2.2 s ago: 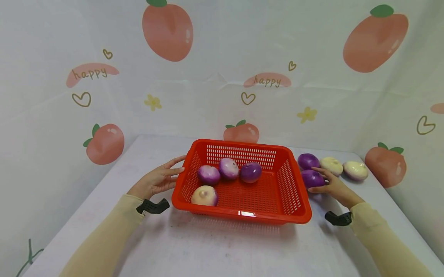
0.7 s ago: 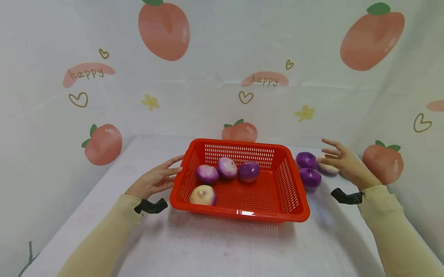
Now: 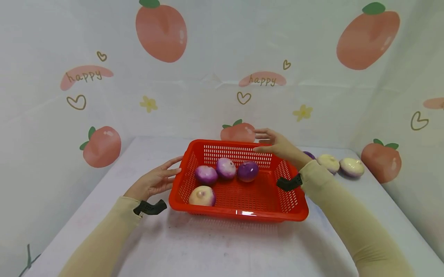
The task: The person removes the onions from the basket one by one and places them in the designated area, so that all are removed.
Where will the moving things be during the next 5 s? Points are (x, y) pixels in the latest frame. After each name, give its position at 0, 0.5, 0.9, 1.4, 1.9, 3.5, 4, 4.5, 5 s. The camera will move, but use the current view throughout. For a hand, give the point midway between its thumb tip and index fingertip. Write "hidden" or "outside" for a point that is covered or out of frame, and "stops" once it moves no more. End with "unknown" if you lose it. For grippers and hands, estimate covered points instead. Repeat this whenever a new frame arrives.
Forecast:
purple and cream onion: (248, 172) (247, 172) (246, 172) (247, 168) (273, 139) (343, 167) (337, 177) (333, 181) (332, 181)
right hand: (253, 140) (240, 163) (239, 173) (242, 170) (269, 139) (340, 169) (335, 177) (331, 181) (329, 183)

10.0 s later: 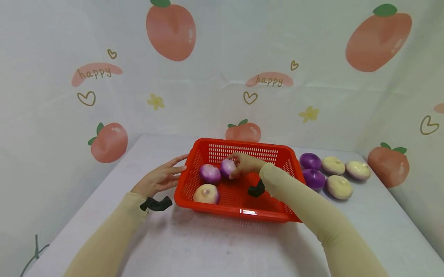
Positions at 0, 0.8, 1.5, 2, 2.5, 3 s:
purple onion with a pale patch: (230, 169) (261, 130) (359, 129) (365, 159) (370, 184) (368, 189)
right hand: (225, 170) (261, 129) (364, 129) unknown

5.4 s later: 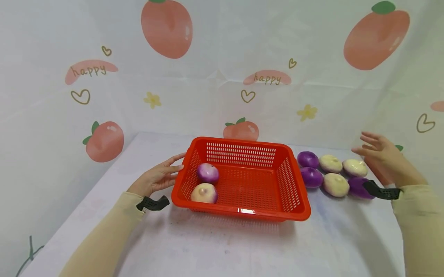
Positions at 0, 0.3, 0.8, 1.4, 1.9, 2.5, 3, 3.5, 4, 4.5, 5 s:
purple onion with a pale patch: (207, 174) (207, 174) (207, 174) (207, 173) (206, 172) (238, 133) (303, 124) (339, 152) (333, 184) (319, 198) (317, 202)

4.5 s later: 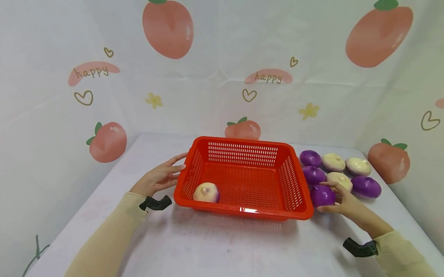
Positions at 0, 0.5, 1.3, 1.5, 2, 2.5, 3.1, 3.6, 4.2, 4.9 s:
right hand: (320, 197) (318, 200) (319, 198) (319, 198) (319, 197) (319, 197) (318, 198) (318, 198) (319, 199) (325, 189)

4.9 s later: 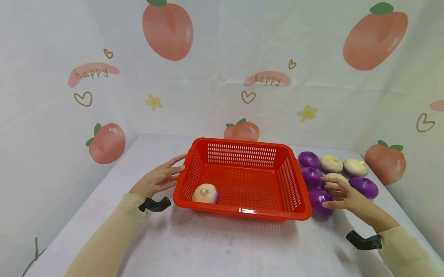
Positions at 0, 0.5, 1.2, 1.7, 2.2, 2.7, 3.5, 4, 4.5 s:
cream onion with a purple edge: (205, 195) (205, 195) (205, 195) (205, 195) (215, 182) (266, 135) (358, 185) (355, 207) (351, 208)
right hand: (323, 190) (283, 146) (206, 181) (200, 198) (211, 184) (264, 136) (359, 181) (354, 204) (350, 205)

